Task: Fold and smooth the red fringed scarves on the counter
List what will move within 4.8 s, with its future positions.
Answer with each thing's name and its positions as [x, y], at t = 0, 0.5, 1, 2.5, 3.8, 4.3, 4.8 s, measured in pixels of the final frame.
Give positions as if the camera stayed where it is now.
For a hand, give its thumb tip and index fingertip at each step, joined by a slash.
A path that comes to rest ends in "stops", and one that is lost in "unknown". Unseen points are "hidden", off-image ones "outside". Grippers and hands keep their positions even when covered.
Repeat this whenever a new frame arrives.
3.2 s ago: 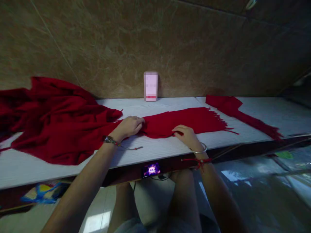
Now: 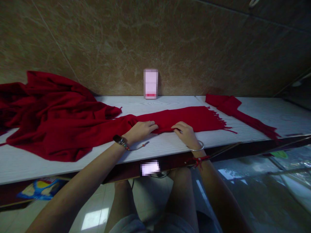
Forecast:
left hand: [156, 132]/[156, 129] [158, 129]/[155, 130] [157, 133]/[157, 132] [158, 133]/[157, 134] [158, 135]/[158, 136] [158, 137]/[158, 139] [157, 133]/[158, 135]
right hand: [175, 128]/[169, 130] [174, 128]/[170, 129] [175, 130]/[169, 132] [161, 114]/[158, 115] [163, 109]/[160, 111] [160, 107]/[157, 109] [164, 111]/[160, 108]

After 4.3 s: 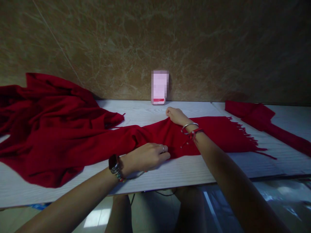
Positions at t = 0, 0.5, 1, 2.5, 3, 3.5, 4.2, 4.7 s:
red fringed scarf: [158, 134] [158, 131] [157, 130] [157, 130] [160, 129] [164, 131] [161, 130] [161, 130]
left hand: [165, 157]/[164, 159] [163, 151]/[164, 153] [161, 147]/[162, 150] [164, 150]/[164, 149] [161, 147]/[162, 145] [146, 136]/[152, 135] [138, 134]/[144, 130] [139, 133]/[144, 129]
right hand: [168, 115]/[165, 117] [173, 122]/[169, 118] [178, 153]/[174, 152] [182, 147]/[176, 148] [183, 145]/[174, 146] [179, 148]/[173, 148] [177, 147]/[173, 149] [178, 145]/[174, 146]

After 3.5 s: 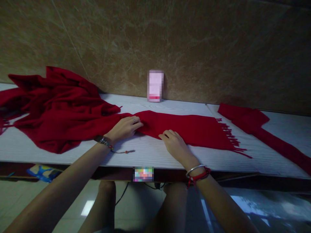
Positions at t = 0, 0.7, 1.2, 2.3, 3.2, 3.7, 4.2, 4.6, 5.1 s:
red fringed scarf: [152, 123] [150, 122] [151, 122] [146, 120] [144, 122] [144, 121] [143, 123] [144, 126] [144, 128]
left hand: [136, 126]/[142, 126] [130, 123]/[136, 121] [131, 123]/[136, 120] [146, 134]/[149, 133] [134, 131]/[140, 131] [132, 131]/[138, 130] [131, 111]/[141, 111] [150, 116]/[152, 116] [142, 120]/[149, 122]
right hand: [164, 139]/[159, 138] [162, 138]/[159, 139] [163, 136]/[160, 137] [165, 137]/[161, 137] [154, 139]/[152, 137] [147, 137]/[144, 140] stops

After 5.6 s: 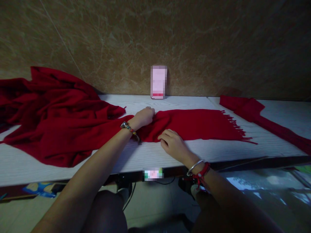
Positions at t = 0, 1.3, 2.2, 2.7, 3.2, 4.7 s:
red fringed scarf: [155, 127] [154, 126] [154, 131] [155, 118] [154, 120] [149, 123]
left hand: [148, 116]/[152, 117] [152, 112]/[152, 109] [159, 124]/[161, 123] [156, 132]/[157, 131] [141, 120]/[146, 115] unknown
right hand: [162, 139]/[157, 141] [163, 140]/[157, 142] [166, 135]/[159, 136] [167, 133]/[163, 133] [169, 129]/[167, 130] [168, 131]/[167, 131]

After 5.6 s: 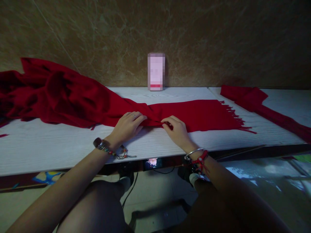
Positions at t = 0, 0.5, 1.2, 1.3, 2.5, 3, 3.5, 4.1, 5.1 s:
left hand: [142, 123]/[146, 120] [137, 121]/[140, 116] [130, 120]/[132, 121] [131, 126]/[131, 128] [143, 125]/[146, 125] [141, 123]/[144, 125] [139, 125]/[143, 125] [138, 124]/[142, 125] [140, 131]/[141, 130]
right hand: [164, 125]/[160, 125] [163, 125]/[159, 126] [164, 125]/[159, 125] [163, 126]/[159, 126] [164, 126]/[159, 127] [163, 126]/[160, 127] [164, 126]/[159, 127] [164, 127]/[158, 129] [161, 129]/[157, 133]

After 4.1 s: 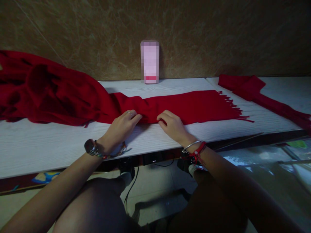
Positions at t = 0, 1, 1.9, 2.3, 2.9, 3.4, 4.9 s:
left hand: [134, 119]/[139, 120] [136, 126]/[138, 125] [138, 126]/[143, 127] [142, 124]/[141, 124] [140, 126]/[141, 127] [144, 126]/[144, 127] [145, 127]/[143, 128]
right hand: [161, 121]/[155, 123] [159, 123]/[154, 128] [155, 125]/[151, 126] [154, 122]/[153, 126] [158, 123]/[152, 128] [158, 121]/[154, 128] [153, 125]/[152, 127]

